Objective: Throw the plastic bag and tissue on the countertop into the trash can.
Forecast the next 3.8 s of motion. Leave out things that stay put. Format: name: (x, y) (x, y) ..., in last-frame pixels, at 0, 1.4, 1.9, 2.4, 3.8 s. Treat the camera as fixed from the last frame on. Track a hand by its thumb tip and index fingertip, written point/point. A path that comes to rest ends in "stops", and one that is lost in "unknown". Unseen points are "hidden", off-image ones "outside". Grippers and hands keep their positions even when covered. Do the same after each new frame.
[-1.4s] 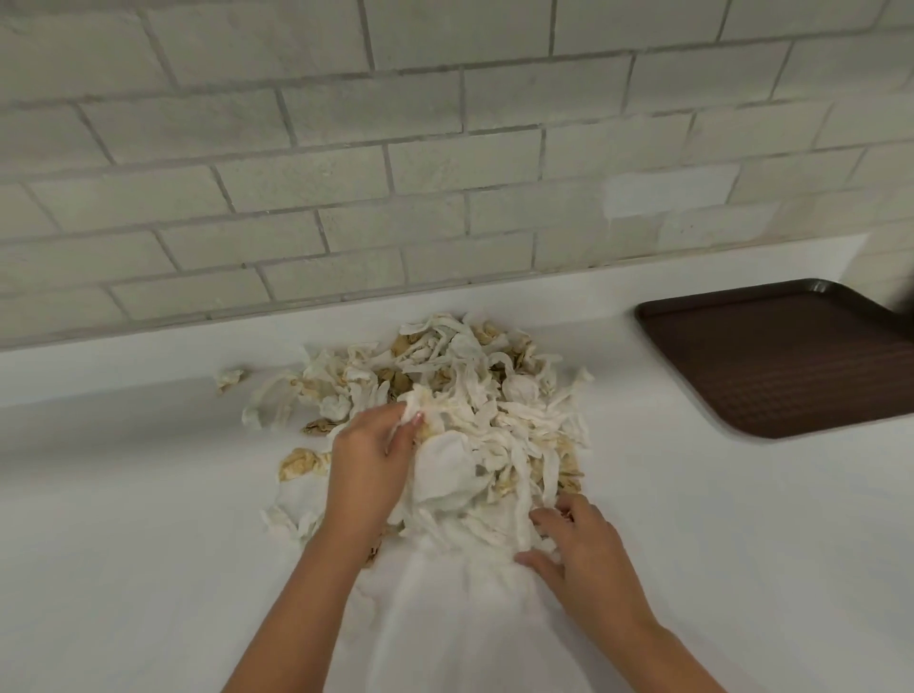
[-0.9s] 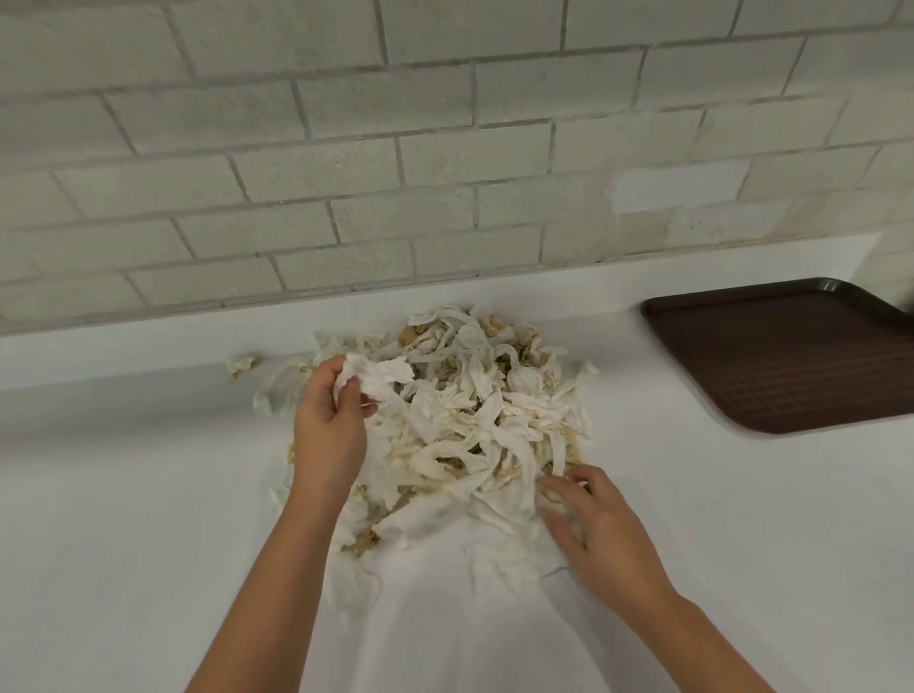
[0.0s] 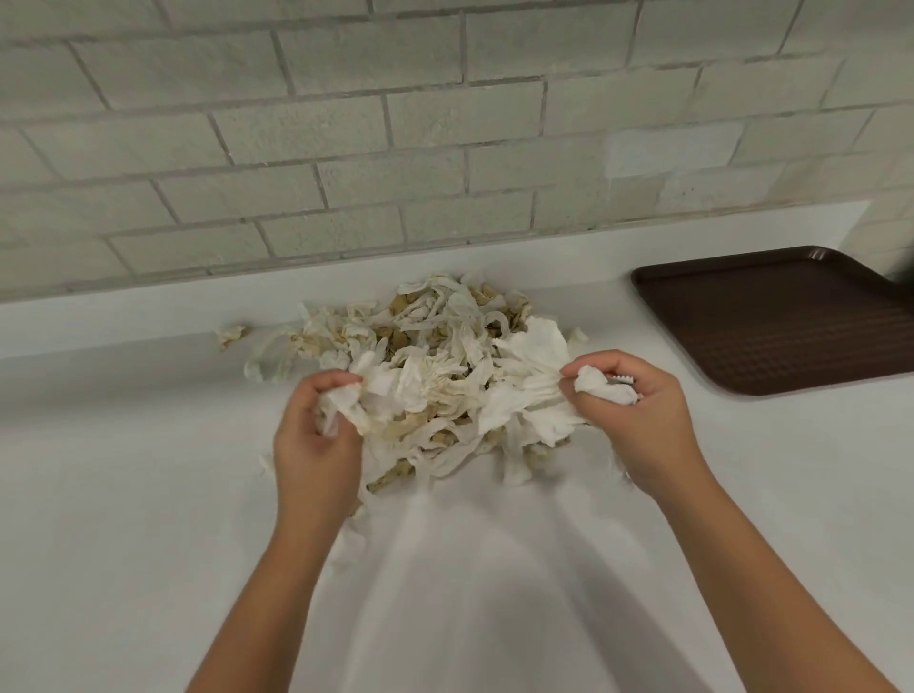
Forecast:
bunch of white tissue strips: (478, 397) (416, 459) (669, 541) outside outside
left hand: (358, 398)/(360, 381) (290, 388)/(297, 370) (594, 388)/(599, 402) outside outside
right hand: (561, 389)/(565, 384) (539, 489)/(533, 479) (789, 553)/(789, 549) outside outside

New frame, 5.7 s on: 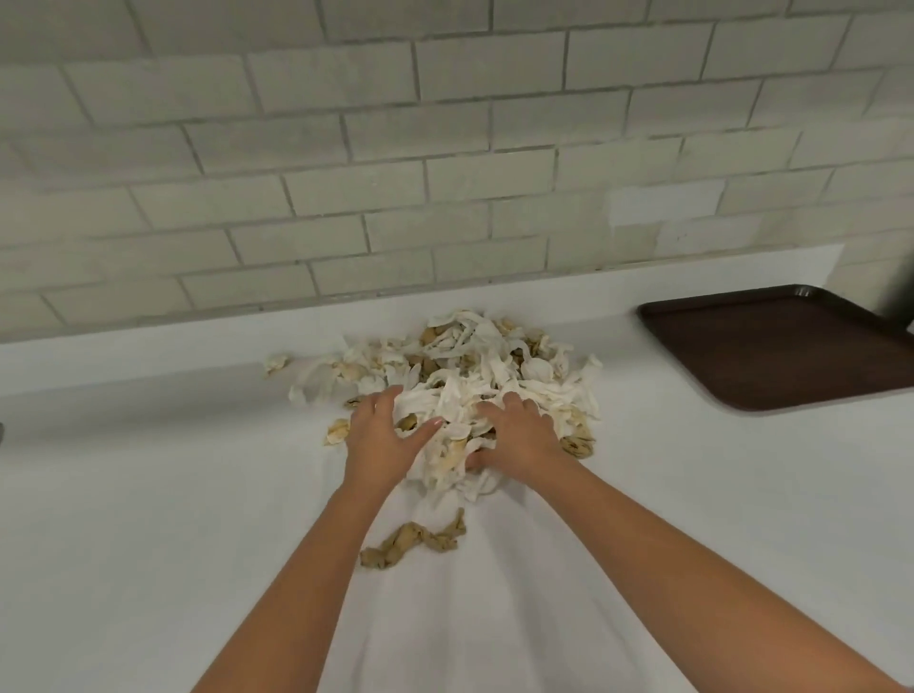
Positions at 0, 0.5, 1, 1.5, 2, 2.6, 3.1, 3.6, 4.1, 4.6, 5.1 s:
bunch of white and brown tissue strips: (451, 421) (477, 396) (473, 394) (458, 465) (465, 435) (470, 499) (485, 518) (562, 472) outside outside outside
left hand: (440, 417)/(400, 384) (422, 362)/(428, 362) (380, 328)/(388, 337) (430, 407)/(415, 413) (392, 361)/(381, 362) (447, 546)/(425, 529) (421, 544)/(427, 522) (486, 446)/(493, 463) outside outside outside
right hand: (470, 457)/(482, 406) (533, 385)/(525, 362) (543, 418)/(525, 396) (504, 499)/(497, 471) (544, 421)/(541, 410) (533, 466)/(551, 434) (566, 507)/(566, 478) (706, 440)/(693, 452) outside outside outside

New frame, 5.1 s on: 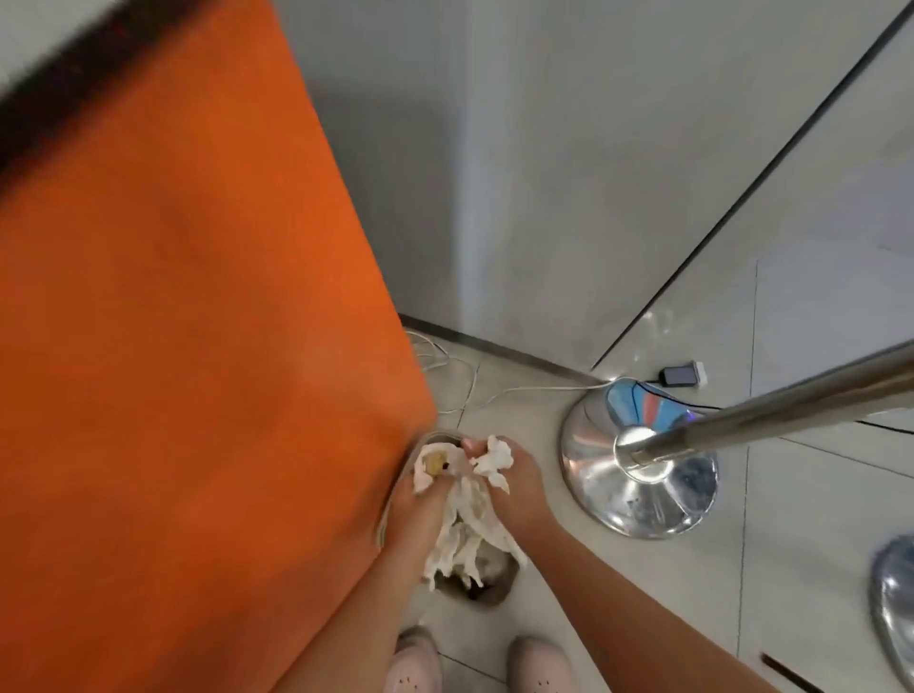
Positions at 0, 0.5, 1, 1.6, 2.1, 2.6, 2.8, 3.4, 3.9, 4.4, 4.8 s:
bunch of white and brown tissue strips: (463, 507) (455, 506) (448, 511) (448, 518) (447, 554) stops
left hand: (455, 471)/(448, 460) (464, 565)/(456, 525) (455, 548)/(454, 516) (453, 536)/(460, 525) (425, 505)/(439, 461) unknown
right hand: (476, 475)/(469, 458) (493, 564)/(480, 503) (487, 541)/(488, 513) (474, 544)/(474, 520) (445, 530)/(431, 456) unknown

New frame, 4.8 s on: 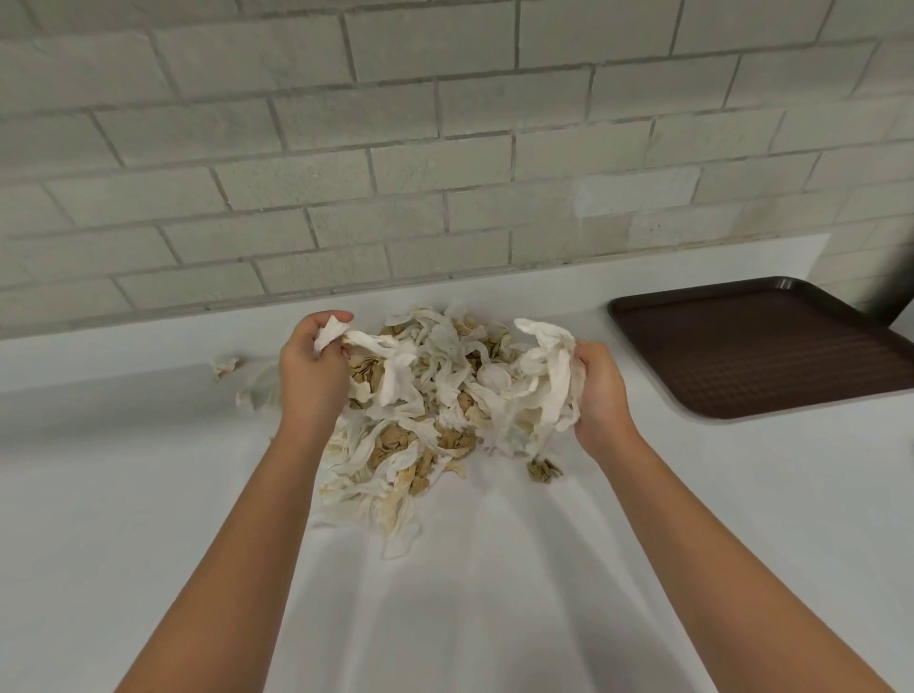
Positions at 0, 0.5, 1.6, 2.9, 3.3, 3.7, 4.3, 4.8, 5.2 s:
bunch of white tissue strips: (471, 374) (494, 451) (673, 573) outside outside outside outside hidden hidden
left hand: (331, 335)/(351, 317) (404, 405)/(416, 429) (661, 579)/(653, 543) outside outside outside outside (595, 505)/(591, 500) (428, 500)/(398, 446)
right hand: (570, 345)/(555, 362) (535, 417)/(546, 403) (693, 584)/(702, 563) outside outside outside outside (692, 531)/(698, 484) (529, 464)/(513, 443)

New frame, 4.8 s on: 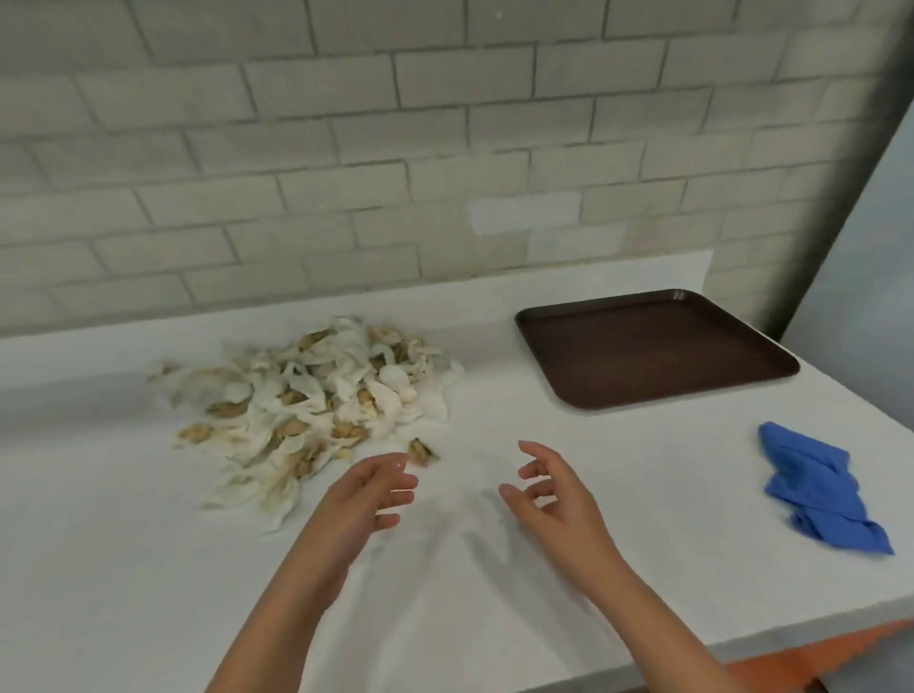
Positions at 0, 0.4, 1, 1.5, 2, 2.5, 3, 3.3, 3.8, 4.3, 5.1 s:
wad of white and brown tissue scraps: (293, 460) (293, 460) (254, 450) (227, 456) (269, 385) (297, 372) (258, 491) (261, 496) (331, 452) (439, 470) outside
left hand: (405, 460)/(411, 460) (302, 478)/(284, 432) (182, 444)/(206, 420) (147, 448)/(164, 457) (204, 499)/(186, 492) (166, 472)/(188, 470) (215, 500)/(185, 502) (188, 502)/(207, 474) (249, 509)/(219, 509) (320, 488)/(300, 491) outside
right hand: (501, 487)/(513, 448) (408, 450)/(399, 433) (293, 406)/(295, 396) (241, 457)/(264, 433) (244, 387)/(262, 379) (249, 330)/(285, 361) (215, 503)/(254, 484) (250, 495)/(266, 493) (310, 426)/(308, 437) (442, 413)/(441, 423) outside

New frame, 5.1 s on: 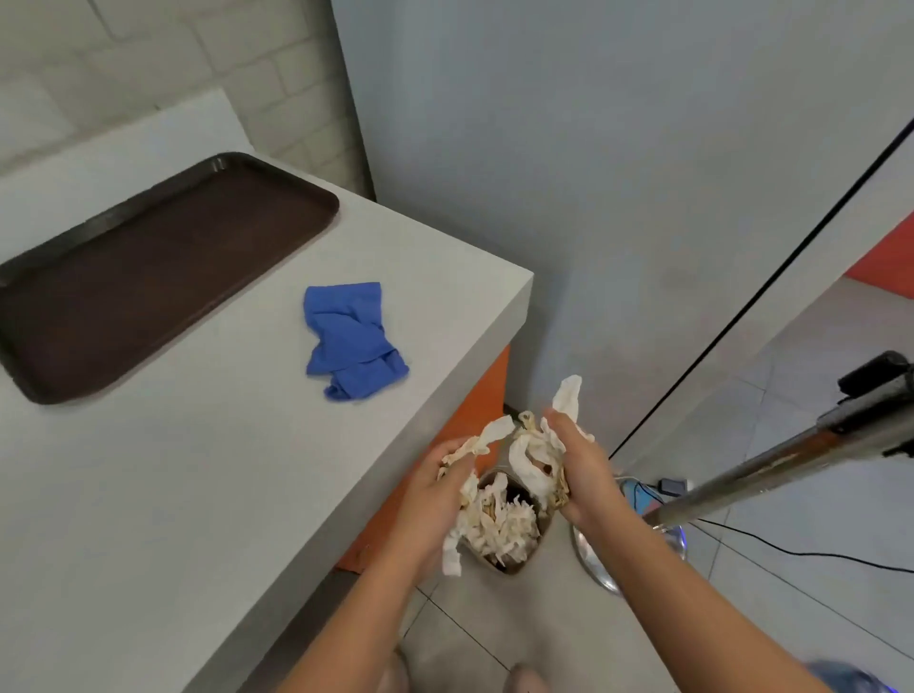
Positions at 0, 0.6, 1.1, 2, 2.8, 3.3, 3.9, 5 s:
wad of white and brown tissue scraps: (528, 457) (523, 489) (504, 516) (495, 527) (504, 537) (504, 537) hidden hidden
left hand: (475, 454)/(482, 438) (506, 475)/(509, 473) (493, 543)/(495, 525) (484, 541)/(485, 537) (507, 489)/(518, 483) (384, 539)/(386, 502) outside outside
right hand: (538, 412)/(525, 422) (529, 471)/(525, 481) (516, 536)/(520, 517) (521, 532)/(523, 530) (511, 477)/(511, 464) (381, 488)/(389, 429) outside outside

